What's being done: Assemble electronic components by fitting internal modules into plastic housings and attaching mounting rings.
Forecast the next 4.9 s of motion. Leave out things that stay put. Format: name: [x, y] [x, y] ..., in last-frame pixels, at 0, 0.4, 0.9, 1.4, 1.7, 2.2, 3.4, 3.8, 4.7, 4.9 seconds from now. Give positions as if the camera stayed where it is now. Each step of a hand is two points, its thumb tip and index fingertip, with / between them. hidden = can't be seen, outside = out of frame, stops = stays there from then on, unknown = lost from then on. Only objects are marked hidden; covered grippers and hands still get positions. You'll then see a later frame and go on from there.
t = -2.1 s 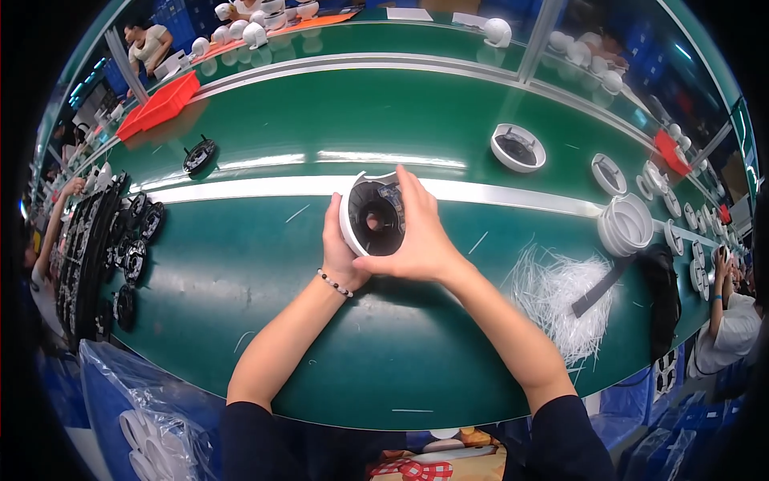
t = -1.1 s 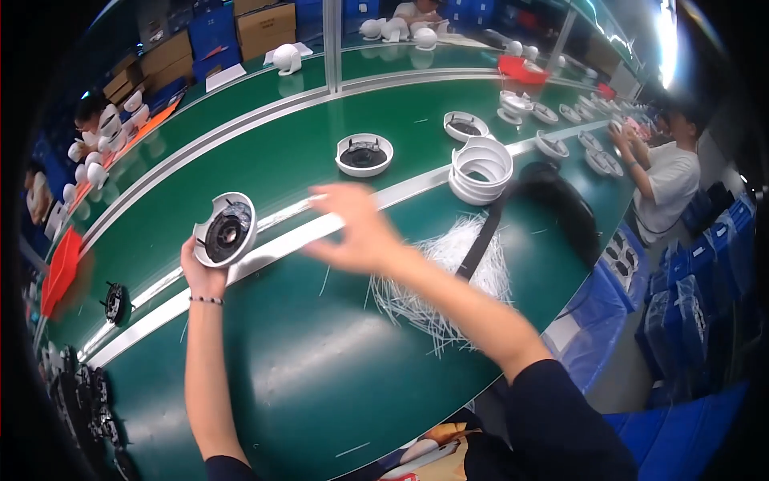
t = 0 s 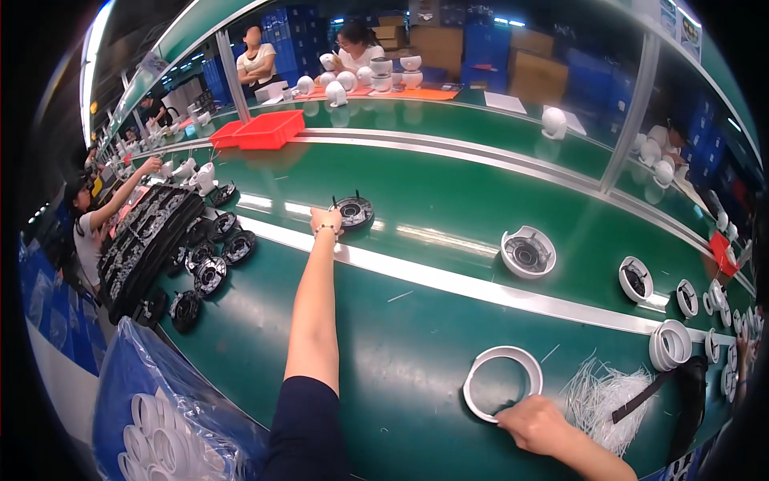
black round module: [352, 213] [395, 219] [508, 304] [504, 322] [502, 320] [492, 327] [581, 250] stops
white plastic housing ring: [502, 384] [488, 384] [529, 306] [498, 317] [498, 317] [488, 324] [581, 251] stops
black round module: [239, 247] [239, 247] [239, 247] [239, 247] [239, 247] [239, 247] [239, 247] [252, 245] [456, 310] [505, 327]
white plastic housing ring: [673, 343] [673, 343] [673, 343] [673, 343] [673, 343] [673, 343] [659, 338] [661, 304] [535, 356] [533, 335]
left hand: [332, 211]/[318, 212] [388, 233]/[383, 221] [522, 346]/[521, 303] [487, 280]/[527, 293] [488, 279]/[529, 295] [486, 276]/[533, 301] [293, 214]/[290, 204] [265, 259]/[260, 247] [448, 302]/[441, 281] [493, 319]/[493, 306]
right hand: [507, 427]/[505, 419] [487, 421]/[502, 341] [519, 339]/[572, 291] [499, 363]/[563, 289] [499, 364]/[558, 290] [493, 372]/[548, 294] [673, 338]/[676, 335] [652, 337]/[655, 331] [505, 386]/[551, 323] [490, 359]/[551, 307]

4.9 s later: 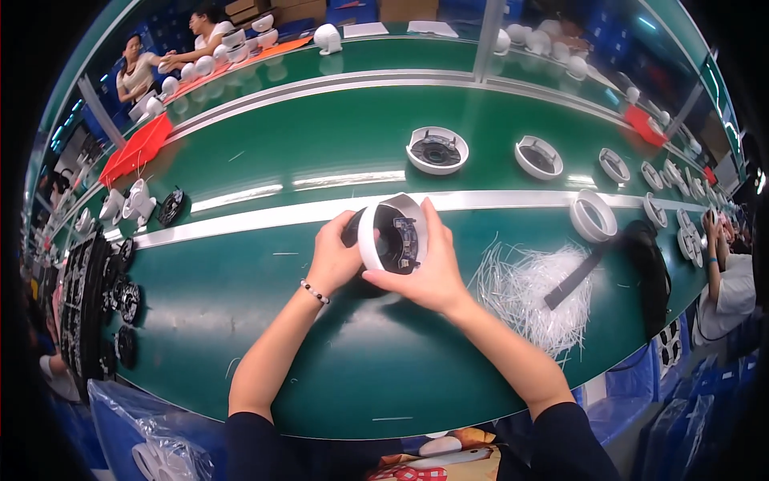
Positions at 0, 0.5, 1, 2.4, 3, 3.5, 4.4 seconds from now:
black round module: [382, 238] [385, 240] [386, 240] [434, 197] hidden hidden [413, 245]
white plastic housing ring: [393, 238] [394, 236] [391, 237] [471, 204] hidden hidden [415, 254]
left hand: [373, 234]/[371, 221] [343, 214]/[390, 213] [345, 218]/[386, 207] [343, 188]/[386, 178] [397, 226]/[413, 187] [356, 216]/[419, 160] [367, 229]/[372, 226]
right hand: [371, 278]/[433, 203] [371, 276]/[433, 201] [370, 283]/[428, 201] [362, 212]/[428, 176] [374, 240]/[410, 181] [363, 222]/[430, 159] [442, 189]/[435, 215]

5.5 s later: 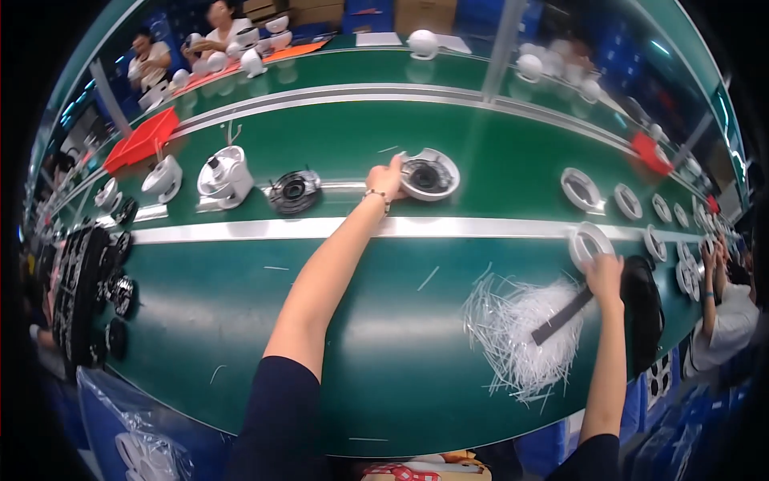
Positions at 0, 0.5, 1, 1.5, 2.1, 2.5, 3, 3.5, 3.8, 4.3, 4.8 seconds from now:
black round module: [294, 191] [298, 197] [231, 257] [220, 294] [172, 288] [168, 289] [159, 287] [310, 178] stops
white plastic housing ring: [591, 248] [416, 309] [362, 313] [310, 260] [240, 271] [206, 277] [178, 281] [314, 178] [305, 175] stops
white plastic housing ring: [585, 254] [585, 254] [585, 254] [585, 254] [585, 254] [585, 254] [585, 254] [585, 254] [529, 254] [331, 287] [295, 330]
black round module: [123, 295] [123, 295] [123, 295] [123, 295] [123, 295] [123, 295] [123, 295] [123, 295] [123, 295] [123, 295] [131, 272]
left hand: [396, 154]/[395, 172] [297, 186]/[290, 168] [298, 216]/[294, 193] [283, 228]/[328, 219] [237, 230]/[285, 202] [208, 241]/[281, 214] [213, 249]/[254, 234] [309, 151]/[331, 152] [271, 163]/[288, 165] [107, 252]/[104, 241] [118, 274]/[118, 271]
right hand: [586, 263]/[593, 264] [404, 354]/[415, 349] [376, 353]/[380, 253] [305, 273]/[372, 212] [262, 298]/[335, 211] [242, 302]/[307, 212] [230, 306]/[268, 219] [400, 258]/[428, 226] [499, 277]/[504, 280] [266, 352]/[252, 347] [247, 389]/[235, 373]

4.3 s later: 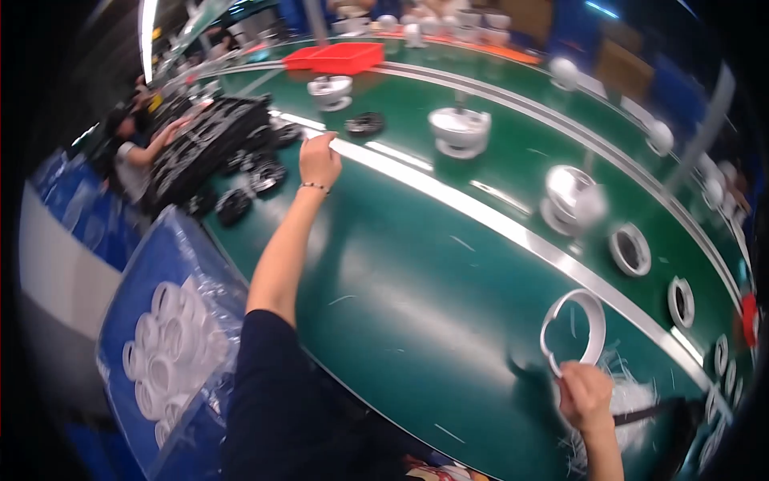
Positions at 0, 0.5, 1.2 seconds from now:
white plastic housing ring: [573, 333] [521, 350] [516, 340]
black round module: [267, 177] [304, 175] [489, 261]
left hand: [330, 149]/[333, 136] [319, 178]/[317, 174] [470, 255]/[465, 219]
right hand: [566, 378]/[567, 372] [503, 398]/[505, 381] [504, 382]/[537, 301]

